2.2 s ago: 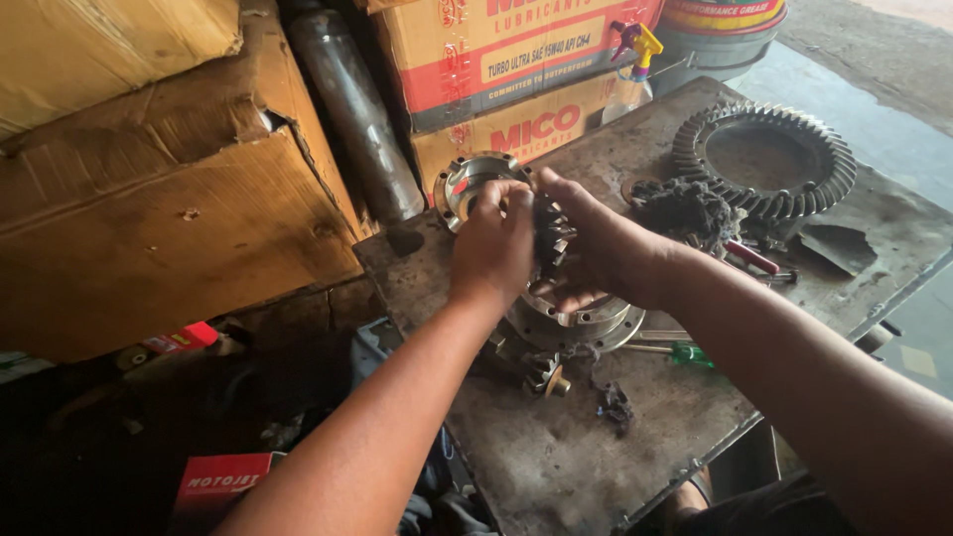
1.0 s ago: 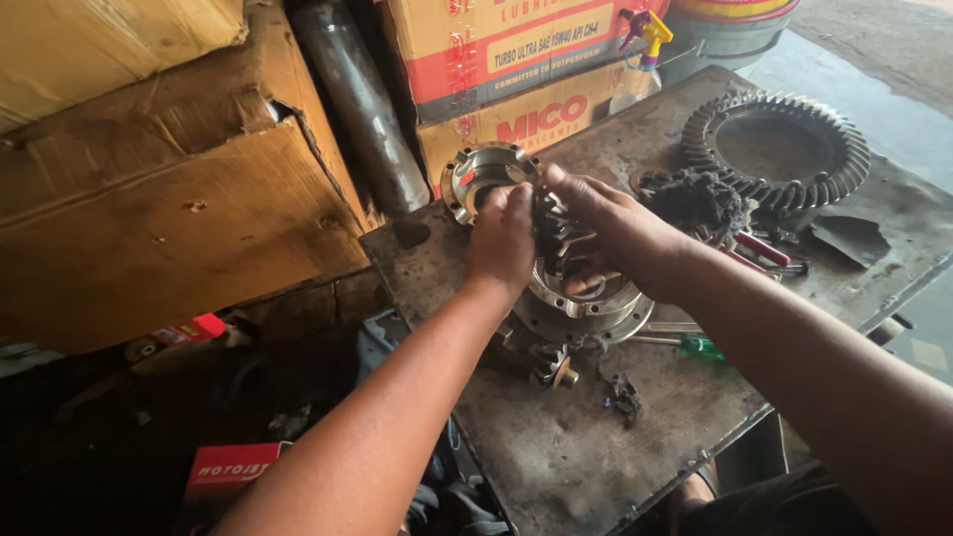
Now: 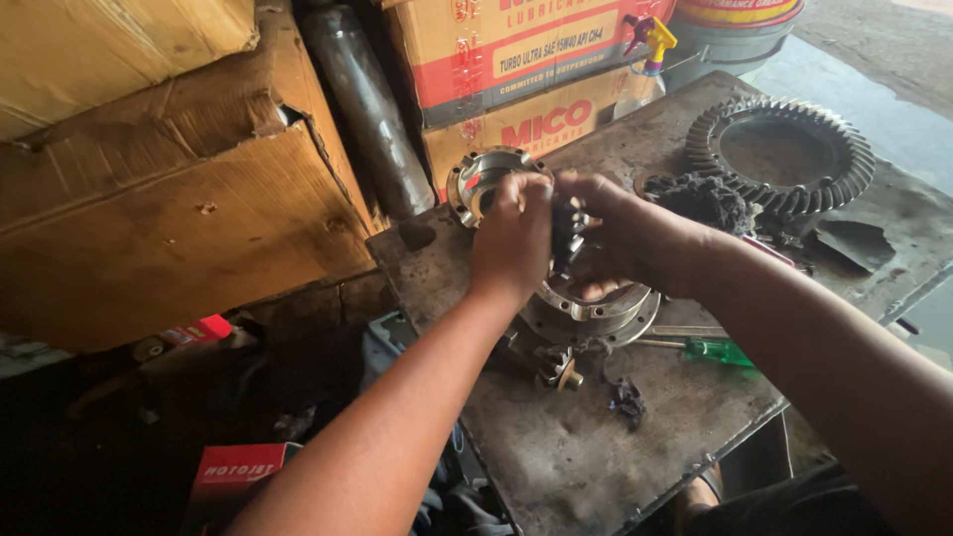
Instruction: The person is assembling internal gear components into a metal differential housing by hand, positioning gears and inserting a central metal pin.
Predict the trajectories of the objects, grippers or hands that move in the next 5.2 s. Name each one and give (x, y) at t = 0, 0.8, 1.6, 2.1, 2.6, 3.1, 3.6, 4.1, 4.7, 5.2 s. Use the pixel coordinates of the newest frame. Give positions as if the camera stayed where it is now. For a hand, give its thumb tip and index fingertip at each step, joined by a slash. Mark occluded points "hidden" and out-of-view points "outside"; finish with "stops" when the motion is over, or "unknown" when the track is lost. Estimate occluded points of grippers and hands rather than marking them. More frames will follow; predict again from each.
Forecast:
left hand: (537, 183)/(534, 186) (537, 187)/(538, 193) (528, 188)/(529, 196) (530, 195)/(532, 210) (534, 185)/(533, 189) (533, 199)/(530, 208) (525, 195)/(539, 224) (523, 186)/(535, 204) (545, 182)/(536, 186) (538, 187)/(535, 197)
right hand: (572, 175)/(540, 223) (560, 211)/(543, 203) (564, 182)/(545, 181) (560, 215)/(542, 207) (570, 178)/(551, 235) (577, 164)/(544, 198) (556, 207)/(536, 208) (559, 174)/(536, 240) (567, 168)/(535, 229) (586, 160)/(543, 219)

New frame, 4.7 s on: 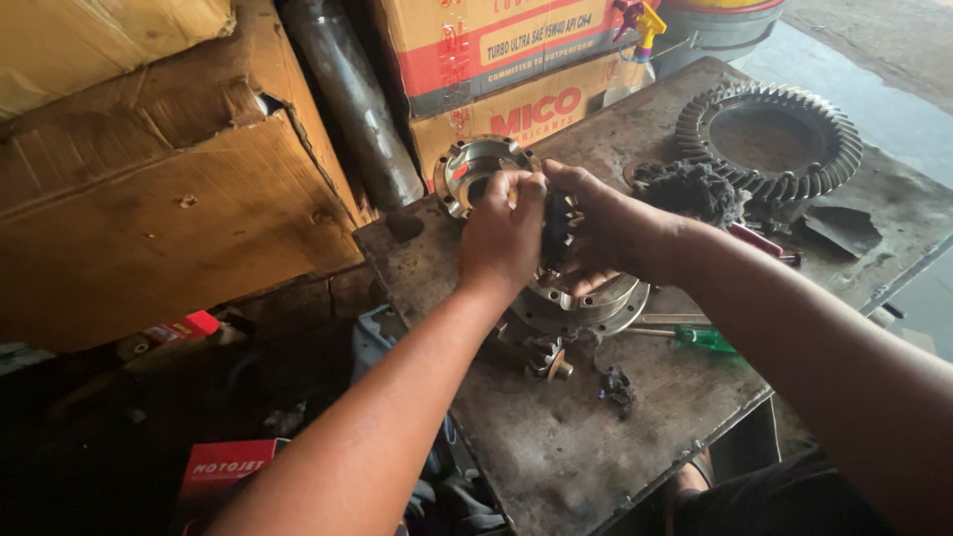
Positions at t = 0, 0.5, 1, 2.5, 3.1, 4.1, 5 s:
steel bevel side gear: (555, 226) (558, 221) (557, 232) (545, 191) (548, 194) (546, 191) (569, 196)
left hand: (537, 176)/(528, 180) (530, 181)/(527, 191) (538, 183)/(528, 198) (508, 154)/(533, 171) (523, 153)/(544, 174) (514, 148)/(539, 161) (569, 164)/(537, 161)
right hand: (558, 162)/(528, 224) (577, 154)/(536, 213) (562, 173)/(543, 227) (536, 236)/(547, 124) (534, 217)/(554, 130) (574, 147)/(556, 160) (573, 184)/(589, 154)

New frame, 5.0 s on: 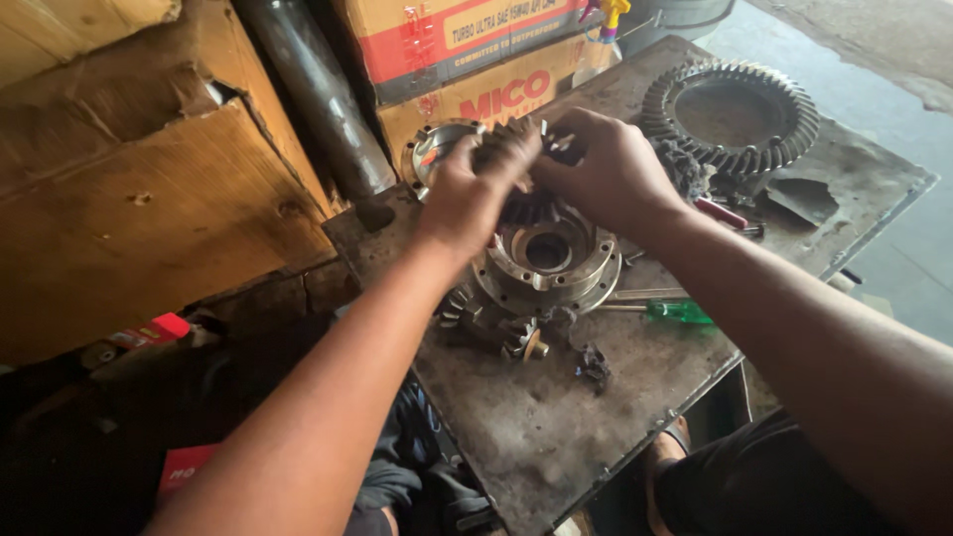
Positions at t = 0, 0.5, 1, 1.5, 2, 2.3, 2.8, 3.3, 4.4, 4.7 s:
steel bevel side gear: (527, 174) (537, 188) (541, 223) (517, 209) (508, 203) (509, 199) (510, 198) (511, 198) (535, 212) (537, 215)
left hand: (523, 140)/(495, 140) (521, 168)/(501, 165) (530, 212)/(508, 197) (497, 189)/(476, 178) (488, 183)/(467, 174) (488, 180)/(467, 170) (489, 180)/(466, 169) (490, 182)/(467, 170) (517, 198)/(496, 193) (519, 196)/(499, 193)
right hand: (529, 161)/(545, 130) (548, 179)/(561, 154) (549, 212)/(558, 184) (558, 217)/(557, 205) (546, 255)/(538, 235) (547, 243)/(543, 184) (542, 239)/(539, 183) (545, 234)/(538, 179) (524, 250)/(532, 166) (526, 262)/(523, 163)

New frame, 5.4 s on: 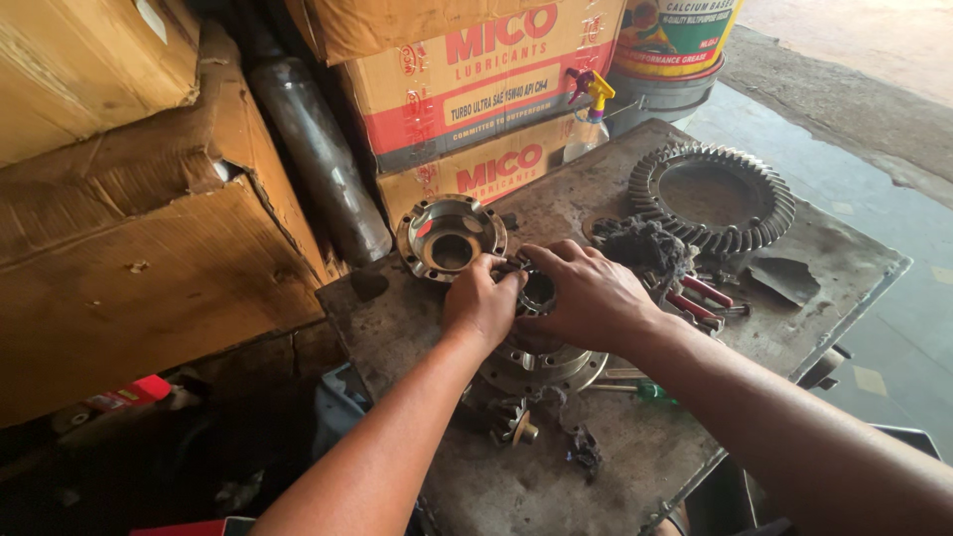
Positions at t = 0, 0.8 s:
right hand: (518, 330)/(525, 248) (534, 351)/(527, 275)

